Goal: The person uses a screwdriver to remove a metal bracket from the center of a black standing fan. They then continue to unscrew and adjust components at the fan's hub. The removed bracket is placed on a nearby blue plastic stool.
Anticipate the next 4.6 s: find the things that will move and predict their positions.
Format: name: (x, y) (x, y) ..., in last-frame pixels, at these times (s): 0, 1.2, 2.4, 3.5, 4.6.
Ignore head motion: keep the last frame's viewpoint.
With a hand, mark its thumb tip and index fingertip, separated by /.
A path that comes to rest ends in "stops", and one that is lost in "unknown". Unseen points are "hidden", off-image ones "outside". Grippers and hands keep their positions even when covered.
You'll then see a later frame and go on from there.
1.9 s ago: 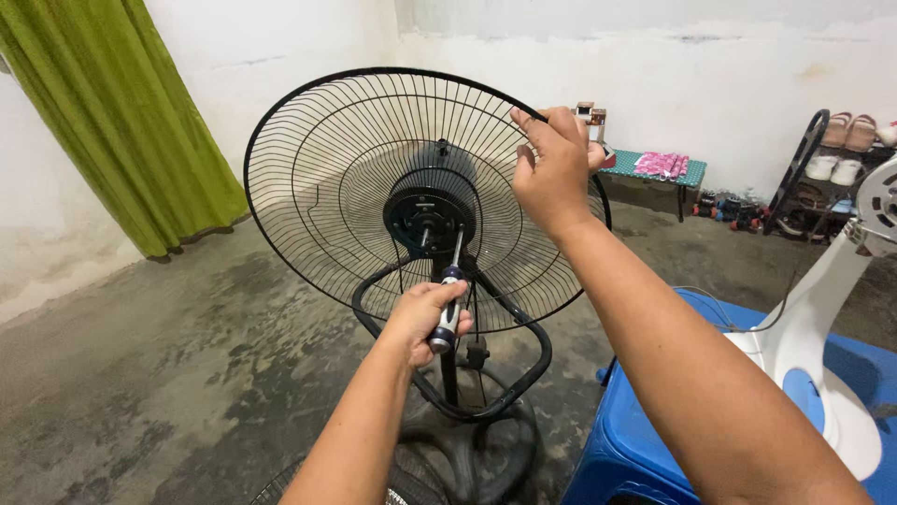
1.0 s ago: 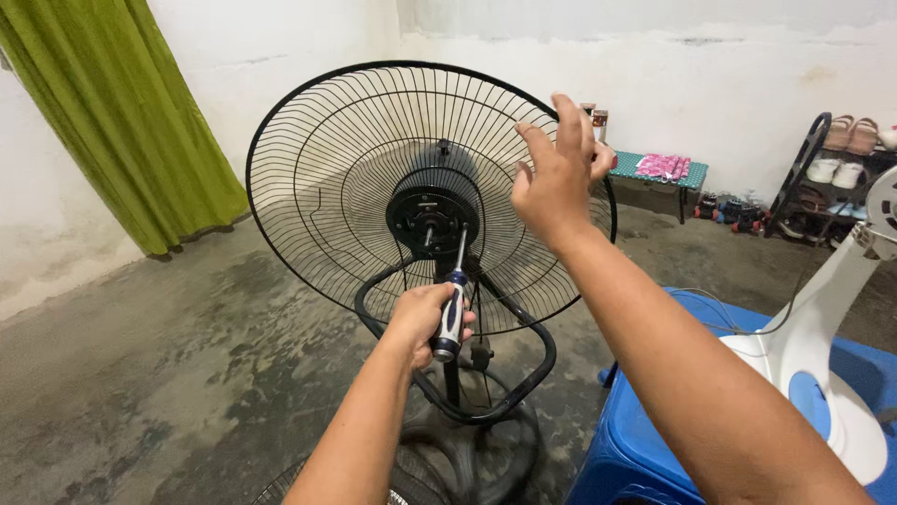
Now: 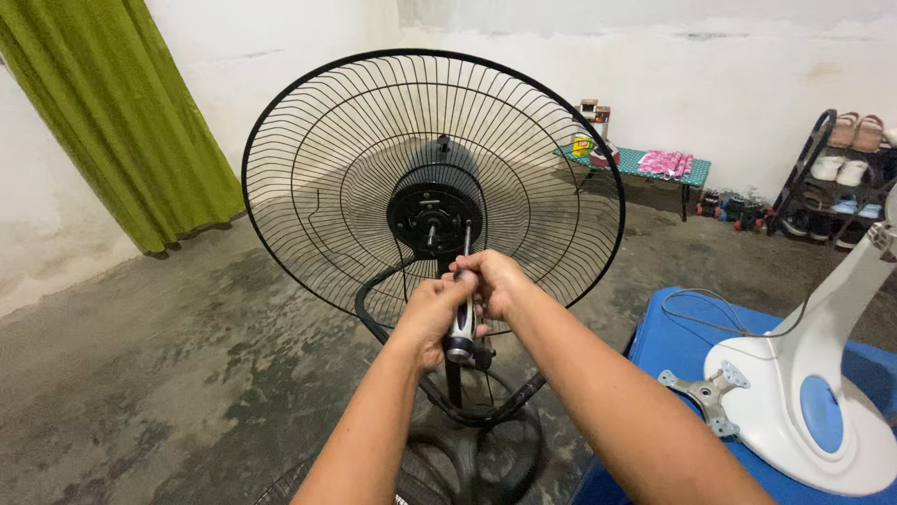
screwdriver with blue and silver handle: (464, 292) (458, 287) (429, 238) stops
left hand: (470, 283)/(464, 290) (475, 304)/(469, 314) (441, 249)/(424, 256) stops
right hand: (463, 258)/(455, 265) (456, 263)/(456, 267) (474, 230)/(470, 234) (475, 228)/(485, 236) (472, 225)/(473, 234)

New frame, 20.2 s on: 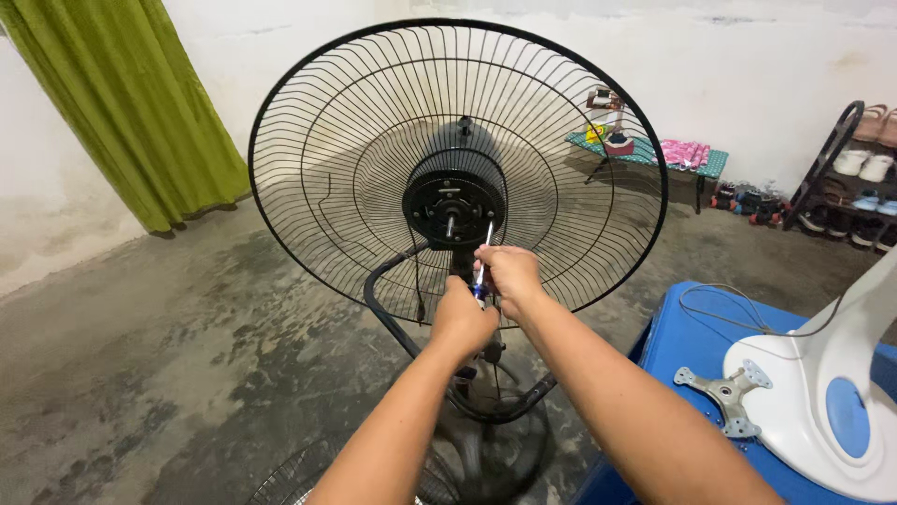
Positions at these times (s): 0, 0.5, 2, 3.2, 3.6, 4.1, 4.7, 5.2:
left hand: (491, 310)/(462, 294) (490, 299)/(471, 293) (491, 294)/(479, 297) (512, 315)/(473, 292) (495, 294)/(491, 294) (497, 288)/(493, 298) (492, 290)/(492, 299) (490, 278)/(493, 287)
right hand: (479, 248)/(477, 254) (476, 244)/(477, 251) (475, 236)/(485, 243) (477, 236)/(481, 247) (482, 227)/(481, 241) (498, 218)/(487, 220) (491, 213)/(491, 220) (493, 213)/(487, 219)

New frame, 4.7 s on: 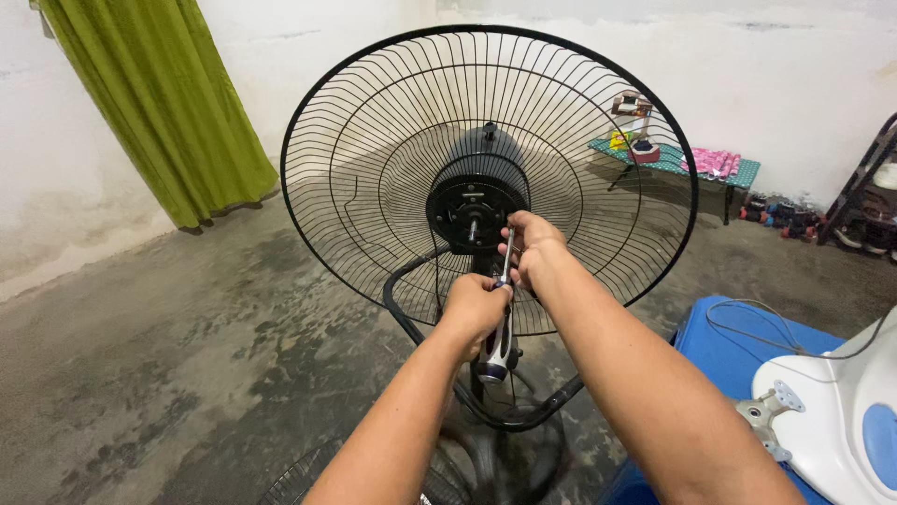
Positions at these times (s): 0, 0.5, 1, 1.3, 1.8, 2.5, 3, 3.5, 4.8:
screwdriver with blue and silver handle: (503, 289) (499, 289) (495, 295) (484, 295) (479, 293) (467, 236) stops
left hand: (511, 292)/(511, 301) (509, 280)/(511, 289) (513, 296)/(499, 298) (504, 295)/(489, 298) (500, 293)/(485, 295) (478, 238)/(461, 240) stops

